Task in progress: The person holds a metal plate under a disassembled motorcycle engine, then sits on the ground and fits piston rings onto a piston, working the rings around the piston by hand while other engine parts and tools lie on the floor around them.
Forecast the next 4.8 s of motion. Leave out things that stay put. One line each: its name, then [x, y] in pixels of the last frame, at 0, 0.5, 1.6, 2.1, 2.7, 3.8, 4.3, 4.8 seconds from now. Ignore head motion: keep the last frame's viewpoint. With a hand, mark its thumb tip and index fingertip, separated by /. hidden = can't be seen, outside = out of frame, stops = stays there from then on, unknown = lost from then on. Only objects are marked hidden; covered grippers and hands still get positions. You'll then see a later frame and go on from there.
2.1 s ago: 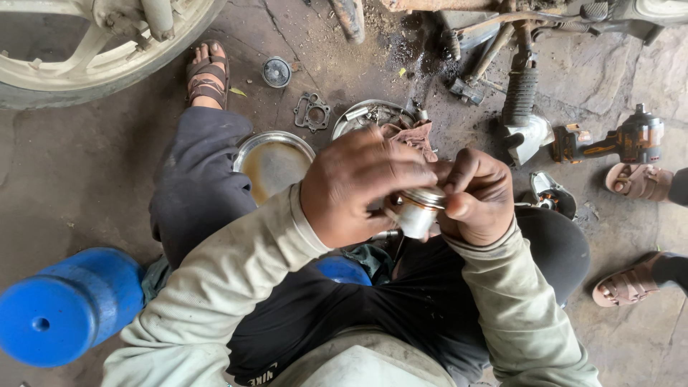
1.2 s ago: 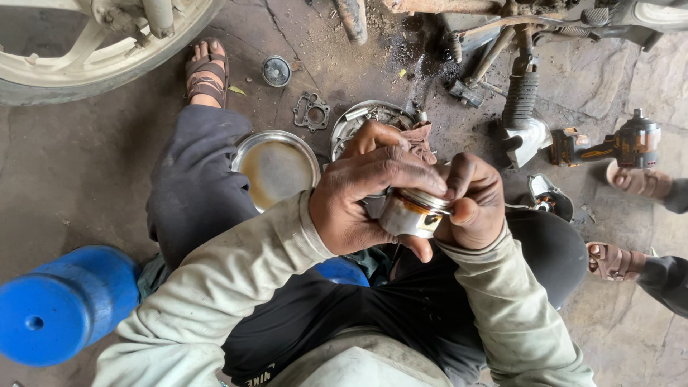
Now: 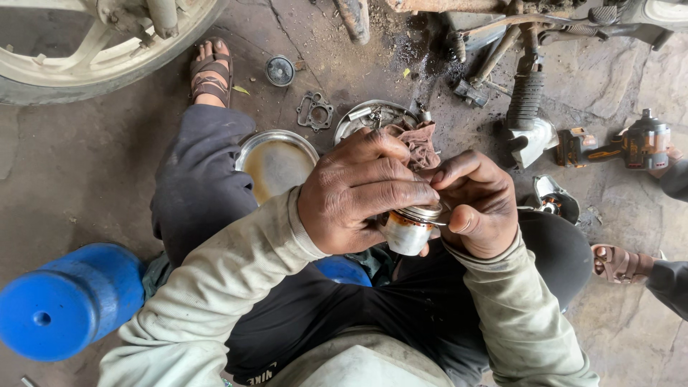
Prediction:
silver engine piston: [412, 229] [410, 220] [403, 205] [399, 223] [400, 232] [417, 203] [413, 231] [422, 228]
thin metal piston ring: [437, 224] hidden [430, 198] [442, 217] [442, 229] [447, 198] [444, 233] hidden
left hand: [422, 243]/[432, 198] [407, 209]/[423, 183] [416, 203]/[421, 163] [416, 242]/[421, 192] [417, 257]/[427, 205] [424, 252]/[436, 173] [414, 266]/[431, 201] [427, 256]/[442, 191]
right hand: [464, 217]/[443, 182] [448, 211]/[450, 199] [448, 194]/[459, 191] [470, 212]/[456, 199] [469, 221]/[450, 203] [471, 200]/[457, 191] [467, 243]/[463, 210] [464, 230]/[468, 204]

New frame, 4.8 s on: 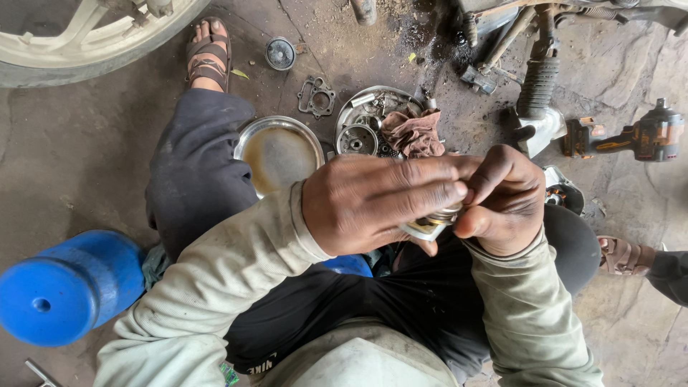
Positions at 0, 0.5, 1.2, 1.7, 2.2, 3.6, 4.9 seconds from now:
silver engine piston: [429, 223] [429, 214] [452, 206] [433, 236] [439, 206] [423, 211] [430, 199]
left hand: [433, 252]/[453, 185] [433, 259]/[453, 190] [433, 266]/[456, 171] [427, 224]/[451, 197] [435, 232]/[452, 173] [428, 219]/[443, 174] [419, 243]/[447, 176]
right hand: [473, 226]/[477, 198] [490, 229]/[492, 170] [501, 212]/[491, 177] [469, 235]/[476, 188] [488, 202]/[479, 168] [477, 206]/[463, 146] [502, 211]/[479, 192]

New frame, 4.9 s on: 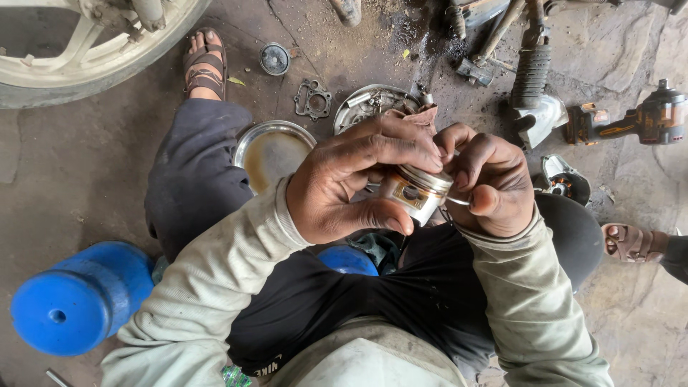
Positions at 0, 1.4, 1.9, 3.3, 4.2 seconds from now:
silver engine piston: [415, 193] [411, 198] [424, 178] [409, 174] [373, 120]
thin metal piston ring: [458, 201] hidden hidden hidden [444, 149]
left hand: [404, 238]/[428, 168] [416, 235]/[428, 176] [420, 235]/[437, 151] [416, 207]/[419, 160] [398, 151]/[382, 96]
right hand: [489, 201]/[467, 184] [457, 196]/[452, 106] [465, 176]/[463, 105] [440, 173]/[453, 121] [460, 161]/[457, 155]

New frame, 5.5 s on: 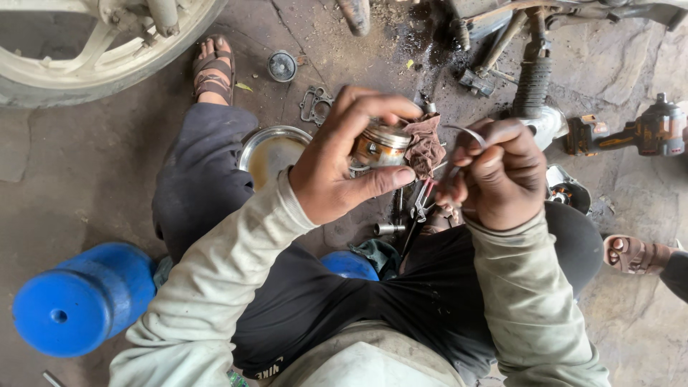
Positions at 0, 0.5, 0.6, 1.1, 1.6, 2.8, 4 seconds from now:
silver engine piston: [382, 146] [383, 136] [388, 137] [394, 143] [395, 148] [398, 128] [403, 134]
thin metal piston ring: [469, 132] [451, 136] [455, 143] [435, 169] [433, 168] [433, 148] [443, 158]
left hand: [406, 179]/[404, 129] [391, 159]/[388, 103] [386, 151]/[390, 95] [374, 122]/[402, 105] [377, 118]/[406, 116] [400, 153]/[396, 109] [409, 167]/[393, 116]
right hand: [496, 151]/[480, 153] [469, 163]/[461, 157] [468, 169]/[460, 162] [448, 182]/[443, 174] [449, 170]/[447, 161] [446, 164]/[441, 149] [461, 164]/[461, 153]

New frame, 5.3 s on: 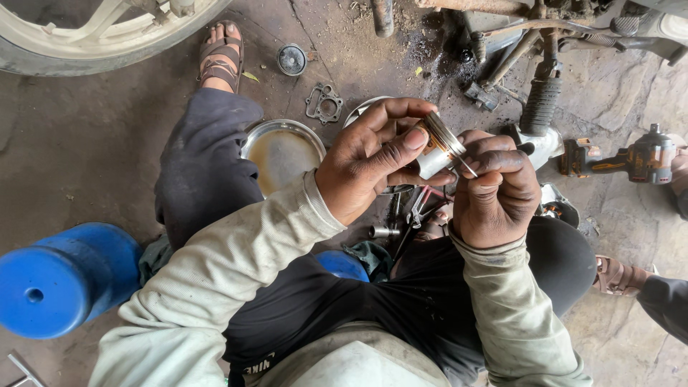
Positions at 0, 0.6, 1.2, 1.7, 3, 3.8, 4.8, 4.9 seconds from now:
silver engine piston: [434, 146] [433, 145] [433, 153] [433, 161] [425, 160] [415, 211] [427, 197] [426, 204]
thin metal piston ring: [468, 168] [468, 169] [468, 169] [468, 175] [463, 171] [458, 210] [473, 199] [471, 208]
left hand: [415, 136]/[433, 109] [418, 144]/[435, 107] [418, 155]/[435, 121] [423, 168]/[438, 128] [434, 205]/[438, 122] [426, 251]/[438, 180] [421, 259]/[444, 175] [419, 260]/[445, 181]
right hand: [482, 185]/[474, 174] [485, 187]/[477, 172] [481, 182]/[479, 169] [491, 189]/[479, 175] [488, 189]/[477, 167] [482, 212]/[463, 208] [495, 207]/[477, 193] [493, 211]/[476, 198]

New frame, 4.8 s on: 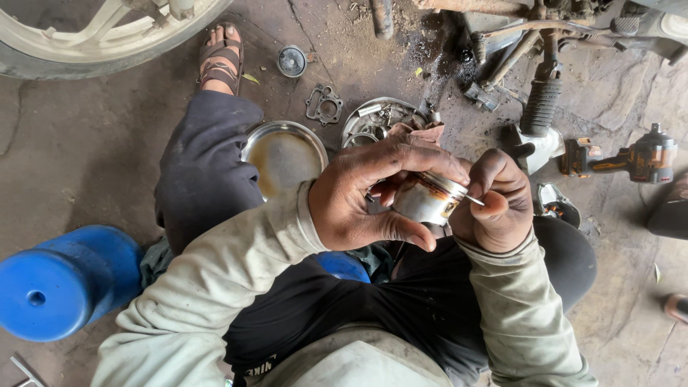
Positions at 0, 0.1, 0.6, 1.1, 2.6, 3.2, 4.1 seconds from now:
silver engine piston: [429, 199] [428, 206] [432, 209] [441, 175] [455, 184] [461, 191] [463, 193]
thin metal piston ring: [474, 200] [472, 210] [463, 203] [475, 202] [481, 209] [486, 206] [491, 197]
left hand: [423, 260]/[446, 177] [422, 261]/[448, 183] [444, 243]/[460, 182] [438, 218]/[441, 145] [440, 207]/[453, 160] [443, 232]/[444, 161] [470, 243]/[458, 157]
right hand: [496, 209]/[479, 194] [495, 212]/[477, 200] [492, 205]/[485, 193] [486, 217]/[487, 193] [493, 227]/[503, 195] [500, 230]/[510, 186] [501, 225]/[515, 196]

